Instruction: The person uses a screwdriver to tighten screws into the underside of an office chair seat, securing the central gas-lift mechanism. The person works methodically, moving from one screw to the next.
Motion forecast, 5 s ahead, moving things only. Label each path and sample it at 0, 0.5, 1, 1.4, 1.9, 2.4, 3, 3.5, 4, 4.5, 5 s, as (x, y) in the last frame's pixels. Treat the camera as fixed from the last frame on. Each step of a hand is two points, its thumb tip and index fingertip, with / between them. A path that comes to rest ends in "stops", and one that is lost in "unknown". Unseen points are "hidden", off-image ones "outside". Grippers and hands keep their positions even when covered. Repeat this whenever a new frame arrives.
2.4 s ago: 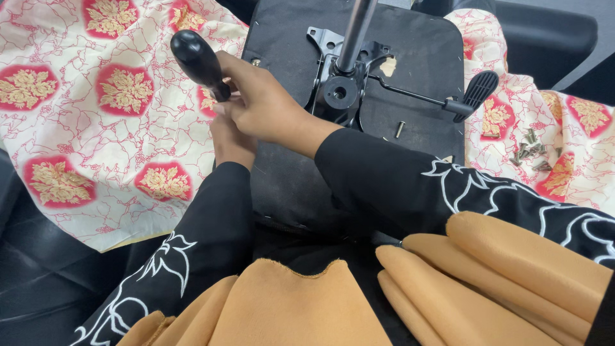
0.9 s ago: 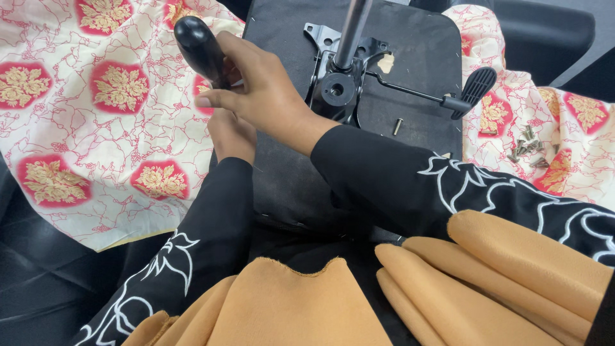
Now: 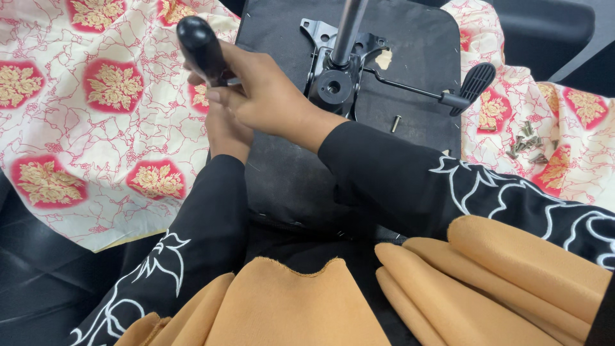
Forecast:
black-handled screwdriver: (209, 63) (207, 77) (203, 74) (216, 56) (195, 75) (213, 68) (225, 79) (206, 85) (211, 92) (220, 91) (235, 110)
left hand: (209, 92)/(226, 80) (242, 97)/(235, 84) (241, 96)/(232, 83) (236, 99)/(226, 85) (236, 97)/(239, 93) (241, 98)/(239, 93) (246, 108)/(241, 101) (247, 108)/(240, 102) (252, 111)/(243, 102) (255, 114)/(244, 105) (258, 119)/(246, 109)
right hand: (202, 98)/(187, 56) (201, 106)/(189, 54) (193, 109)/(193, 69) (195, 94)/(212, 41) (203, 103)/(200, 70) (203, 104)/(204, 54) (206, 107)/(206, 70) (221, 107)/(206, 73) (206, 118)/(201, 78) (219, 116)/(204, 79) (209, 133)/(215, 101)

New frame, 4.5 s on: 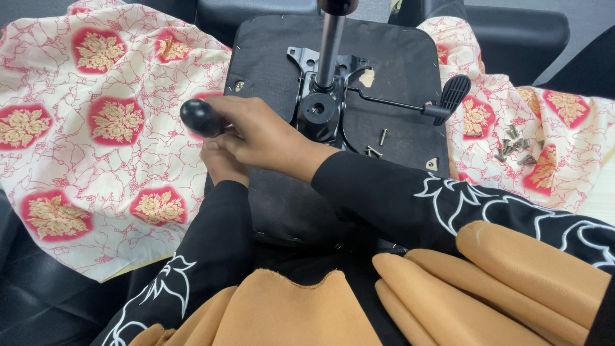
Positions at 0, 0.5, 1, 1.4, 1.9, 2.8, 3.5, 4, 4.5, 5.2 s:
black-handled screwdriver: (209, 122) (224, 139) (311, 110) (394, 139) (467, 150) (517, 151) (593, 159) (483, 155) (479, 147) (479, 147)
silver screw: (383, 136) (383, 136) (383, 136) (383, 136) (383, 136) (383, 136) (383, 136) (399, 136) (419, 135) (447, 159)
silver screw: hidden hidden hidden hidden (230, 143) (221, 142) (250, 142) stops
left hand: (247, 137)/(236, 129) (250, 141)/(238, 133) (234, 142)/(223, 142) (232, 146)/(211, 144) (224, 138)/(211, 143) (235, 147)/(213, 144) (374, 157)/(377, 146) (398, 142)/(398, 132) (418, 139)/(430, 118) (442, 175)/(442, 148)
right hand: (210, 146)/(194, 113) (202, 163)/(205, 133) (280, 115)/(288, 109) (352, 131)/(361, 125) (407, 138)/(408, 140) (442, 135)/(440, 138) (460, 144)/(470, 139) (424, 172)/(409, 156) (426, 152)/(430, 130) (452, 152)/(451, 147)

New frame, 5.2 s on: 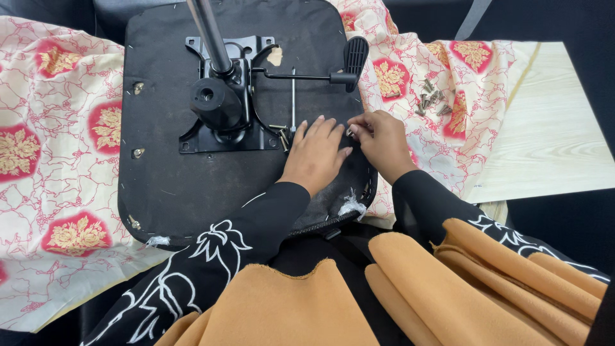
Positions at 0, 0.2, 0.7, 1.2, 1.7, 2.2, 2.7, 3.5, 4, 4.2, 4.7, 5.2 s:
right hand: (353, 126)/(352, 120) (348, 130)/(347, 124) (345, 124)/(346, 119) (354, 124)/(354, 121) (348, 124)/(354, 121) (349, 119)/(362, 118) (345, 116)/(361, 127) (346, 119)/(363, 126) (348, 122)/(362, 125) (345, 124)/(362, 117) (347, 123)/(364, 128) (345, 121)/(365, 125)

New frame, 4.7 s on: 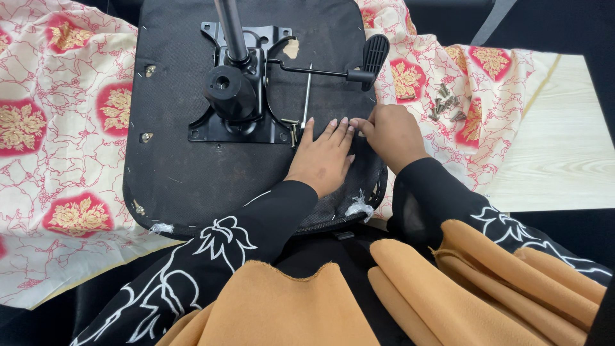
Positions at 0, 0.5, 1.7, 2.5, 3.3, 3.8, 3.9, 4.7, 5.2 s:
black-handled screwdriver: (304, 123) (304, 123) (304, 123) (307, 114) (383, 116) (480, 94) (479, 92) (457, 68) (455, 76)
left hand: (350, 156)/(350, 126) (351, 156)/(350, 126) (352, 156)/(350, 125) (322, 155)/(318, 122) (366, 89)/(375, 95) (378, 137)/(381, 124) (378, 133)/(381, 124) (377, 130)/(376, 118) (373, 132)/(377, 119)
right hand: (358, 123)/(374, 129) (356, 121)/(376, 126) (358, 123)/(376, 131) (357, 126)/(376, 131) (367, 117)/(365, 97) (416, 101)/(408, 104) (415, 100)/(411, 104) (402, 96)/(403, 98) (398, 98)/(401, 105)

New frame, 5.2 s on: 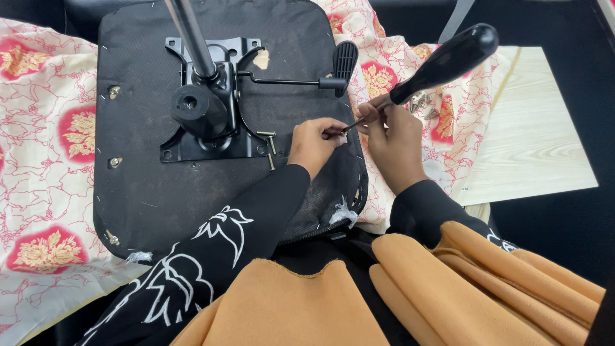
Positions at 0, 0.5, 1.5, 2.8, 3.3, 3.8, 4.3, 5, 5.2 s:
black-handled screwdriver: (413, 85) (430, 76) (412, 82) (400, 80) (384, 72) (369, 71) (375, 77) (365, 71) (374, 73)
left hand: (344, 139)/(347, 126) (344, 142)/(345, 123) (341, 144)/(345, 125) (382, 105)/(375, 94) (369, 95)/(366, 89) (365, 94)/(361, 91) (363, 100)/(361, 95) (360, 98)/(358, 85) (361, 99)/(360, 91)
right hand: (363, 107)/(367, 113) (379, 96)/(378, 105) (366, 107)/(367, 113) (355, 117)/(363, 112) (359, 126)/(360, 112) (348, 126)/(352, 112) (350, 125)/(352, 112) (348, 128)/(350, 120) (343, 130)/(347, 119)

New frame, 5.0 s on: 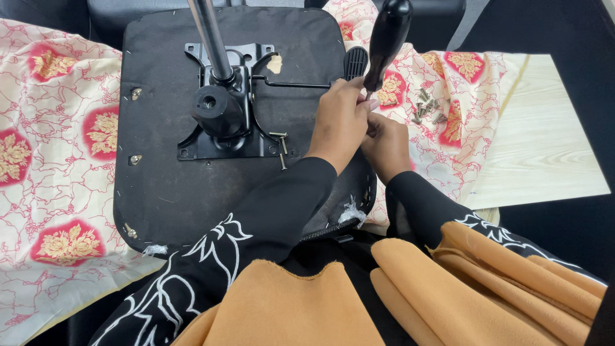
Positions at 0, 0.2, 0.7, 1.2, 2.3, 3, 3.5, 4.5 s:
black-handled screwdriver: (377, 72) (385, 74) (377, 72) (375, 76) (382, 77) (382, 77) (385, 86) (386, 89)
left hand: (372, 99)/(370, 86) (373, 99)/(372, 92) (370, 100)/(365, 92) (371, 101)/(364, 101) (365, 102)/(366, 95) (367, 102)/(368, 93) (367, 108)/(372, 95) (373, 107)/(375, 94)
right hand: (359, 129)/(361, 122) (354, 130)/(358, 120) (357, 124)/(364, 121) (356, 125)/(359, 120) (352, 130)/(359, 121) (357, 136)/(360, 131) (351, 142)/(357, 131) (353, 138)/(356, 135)

